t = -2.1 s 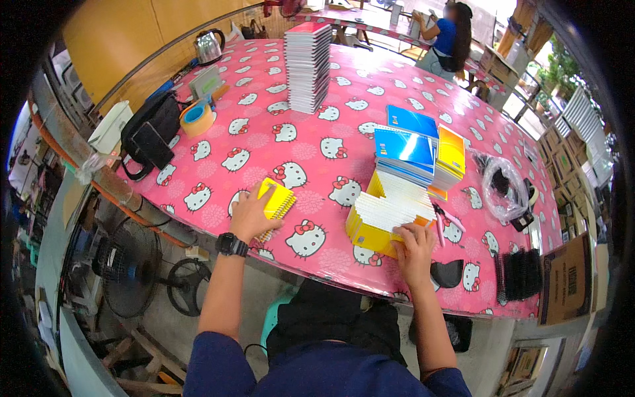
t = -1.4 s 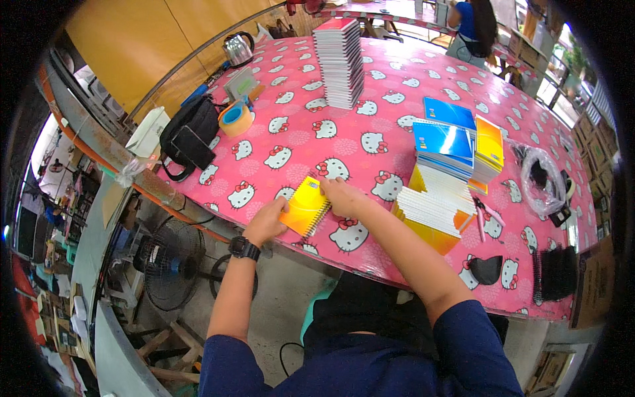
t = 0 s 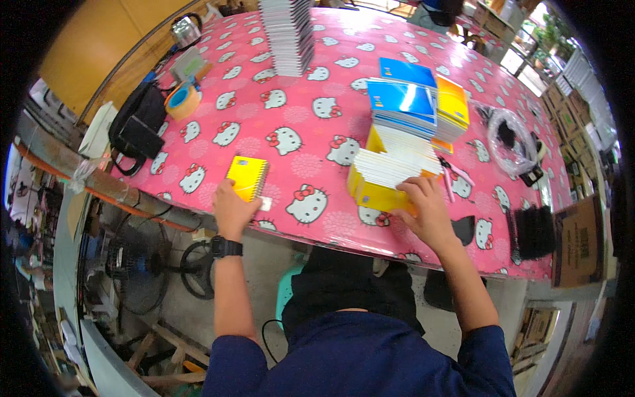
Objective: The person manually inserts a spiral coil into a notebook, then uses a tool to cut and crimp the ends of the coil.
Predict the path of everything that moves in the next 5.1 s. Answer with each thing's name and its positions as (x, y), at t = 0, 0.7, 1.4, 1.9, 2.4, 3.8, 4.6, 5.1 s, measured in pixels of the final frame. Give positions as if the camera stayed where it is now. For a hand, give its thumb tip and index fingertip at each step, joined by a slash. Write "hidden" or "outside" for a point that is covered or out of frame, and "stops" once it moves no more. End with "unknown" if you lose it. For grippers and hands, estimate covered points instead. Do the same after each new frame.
yellow spiral notebook: (382, 197) (382, 225) (380, 227) (376, 222) (375, 226) (375, 226) (377, 230) (371, 232)
small bunch of black coils: (513, 236) (513, 236) (511, 226) (501, 236) (492, 226) (507, 226) stops
black spiral coil: hidden hidden hidden hidden hidden (451, 232) (413, 243) (421, 255)
left hand: (259, 200)/(232, 182) (372, 227)/(368, 214) (384, 231)/(389, 225) (381, 229)/(390, 221) (380, 231)/(388, 224) (386, 236)/(388, 227) (389, 241)/(390, 230) (403, 250)/(402, 239)
right hand: (398, 208)/(398, 189) (405, 230)/(408, 222) (504, 225)/(511, 223) (513, 210)/(514, 201) (487, 228)/(499, 227) (455, 246)/(454, 226) (413, 252)/(407, 236) (449, 239)/(468, 220)

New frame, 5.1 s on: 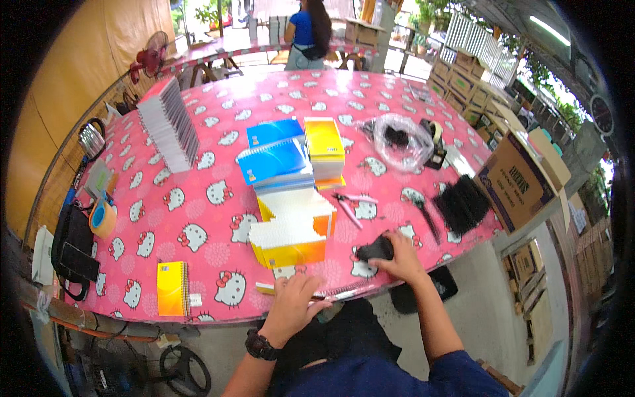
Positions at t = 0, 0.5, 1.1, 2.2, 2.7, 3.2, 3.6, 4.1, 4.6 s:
yellow spiral notebook: (290, 293) (298, 292) (296, 294) (309, 295) (316, 295) (315, 295) (314, 296) (293, 306) (167, 291)
black rubber pad: (376, 250) (349, 270) (335, 290) (320, 284) (379, 244) (380, 249) stops
black spiral coil: (344, 292) (343, 298) (344, 307) (325, 299) (317, 291) (313, 286) (318, 290) (301, 296) (148, 288)
left hand: (326, 296)/(320, 287) (315, 300)/(306, 288) (309, 293)/(280, 266) (309, 297)/(298, 289) (309, 296)/(300, 286) (322, 293)/(311, 280) (319, 298)/(310, 287) (312, 303)/(297, 294) (158, 300)/(148, 299)
right hand: (374, 262)/(385, 236) (356, 276)/(348, 267) (341, 292)/(329, 285) (333, 285)/(320, 283) (373, 262)/(375, 246) (324, 295)/(316, 280) (313, 298)/(312, 284) (304, 299)/(301, 290) (305, 243)/(300, 228)

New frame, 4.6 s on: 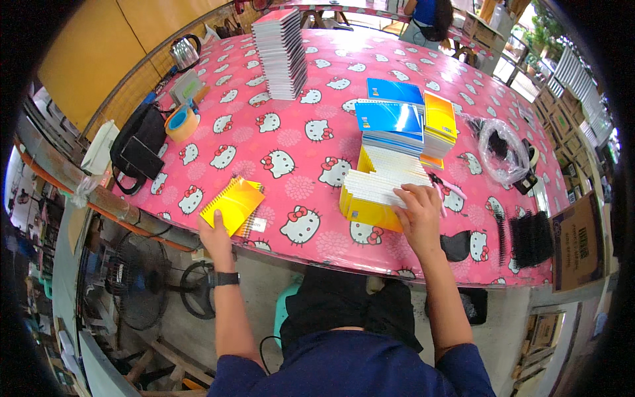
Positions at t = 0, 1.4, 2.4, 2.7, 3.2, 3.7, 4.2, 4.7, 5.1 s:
yellow spiral notebook: (373, 212) (372, 251) (375, 244) (368, 245) (367, 248) (365, 252) (358, 249) (360, 249) (369, 255)
black rubber pad: (456, 246) (456, 246) (456, 246) (456, 246) (456, 246) (456, 246) (449, 246) (428, 255) (415, 274)
black spiral coil: hidden (417, 234) (423, 241) (410, 246) (408, 258) (404, 263) (406, 272) (401, 271) (408, 286)
left hand: (220, 211)/(208, 208) (367, 253)/(382, 243) (381, 252)/(391, 246) (377, 253)/(388, 248) (377, 256)/(386, 253) (387, 265)/(393, 252) (392, 272)/(393, 263) (380, 271)/(376, 255) (379, 269)/(376, 259)
right hand: (397, 208)/(399, 192) (416, 234)/(415, 231) (419, 246)/(418, 235) (408, 250)/(409, 236) (405, 264)/(404, 255) (404, 263)/(405, 243) (437, 260)/(459, 237) (437, 268)/(427, 250) (433, 271)/(408, 267)

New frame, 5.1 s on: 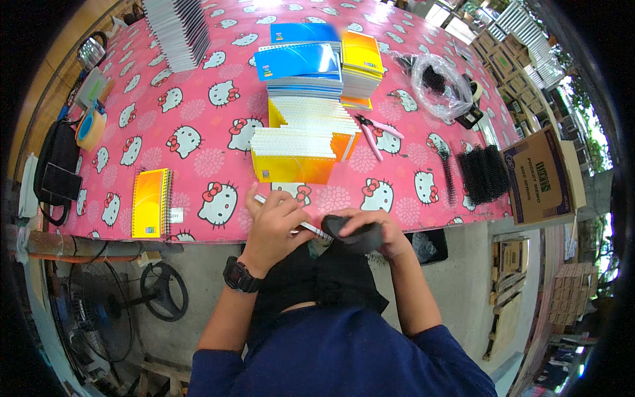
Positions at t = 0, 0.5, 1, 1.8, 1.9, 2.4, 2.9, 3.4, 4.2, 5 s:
yellow spiral notebook: (298, 221) (291, 220) (304, 223) (307, 223) (314, 218) (298, 230) (268, 237) (264, 246) (163, 195) (159, 197)
black rubber pad: (353, 234) (331, 218) (321, 198) (374, 187) (380, 191) stops
black spiral coil: (349, 248) (318, 235) (306, 220) (310, 218) (317, 213) (309, 209) (281, 218) (275, 219) (185, 196) (178, 191)
left hand: (313, 234)/(305, 224) (302, 221)/(267, 185) (302, 226)/(281, 206) (305, 225)/(283, 203) (309, 222)/(286, 200) (296, 219)/(292, 210) (274, 227)/(268, 217) (261, 228)/(256, 222) (161, 186)/(149, 178) (160, 216)/(150, 204)
right hand: (374, 227)/(345, 227) (347, 224)/(328, 217) (328, 205)/(319, 200) (372, 203)/(371, 179) (375, 200)/(387, 178) (304, 218)/(303, 202) (279, 225)/(274, 213) (268, 229)/(267, 218) (187, 154)/(186, 153) (189, 172)/(170, 168)

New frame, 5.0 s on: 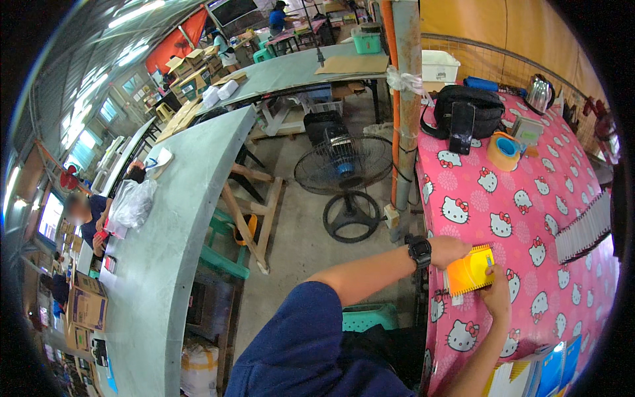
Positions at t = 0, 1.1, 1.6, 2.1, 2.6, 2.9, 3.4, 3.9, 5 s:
yellow unbound notebook: hidden hidden hidden hidden (485, 383) (464, 390) (462, 392) (456, 394) (454, 391)
left hand: (450, 264)/(461, 254) (453, 253)/(468, 240) (444, 252)/(477, 225) (443, 321)/(454, 304) outside (459, 386)/(483, 372) (459, 382)/(479, 376) (450, 394)/outside outside
right hand: (484, 291)/(490, 274) (492, 277)/(493, 267) (505, 374)/(518, 366) (489, 396)/(500, 391) outside outside outside unknown

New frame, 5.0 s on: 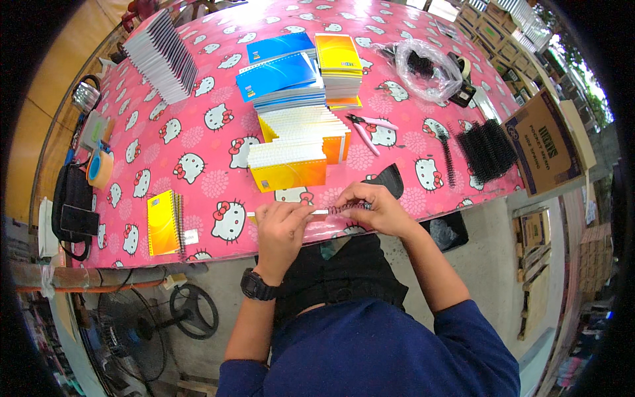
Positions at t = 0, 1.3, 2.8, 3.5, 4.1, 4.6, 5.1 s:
left hand: (309, 217)/(311, 209) (404, 250)/(399, 252) (399, 303)/(401, 288) (398, 298)/(390, 289) (402, 294)/(398, 284) (415, 301)/(407, 288) (422, 306)/(410, 293)
right hand: (347, 213)/(339, 204) (389, 252)/(393, 246) (382, 269)/(392, 265) (375, 273)/(386, 270) (384, 278)/(394, 276) (402, 288)/(409, 287) (412, 293)/(411, 289)

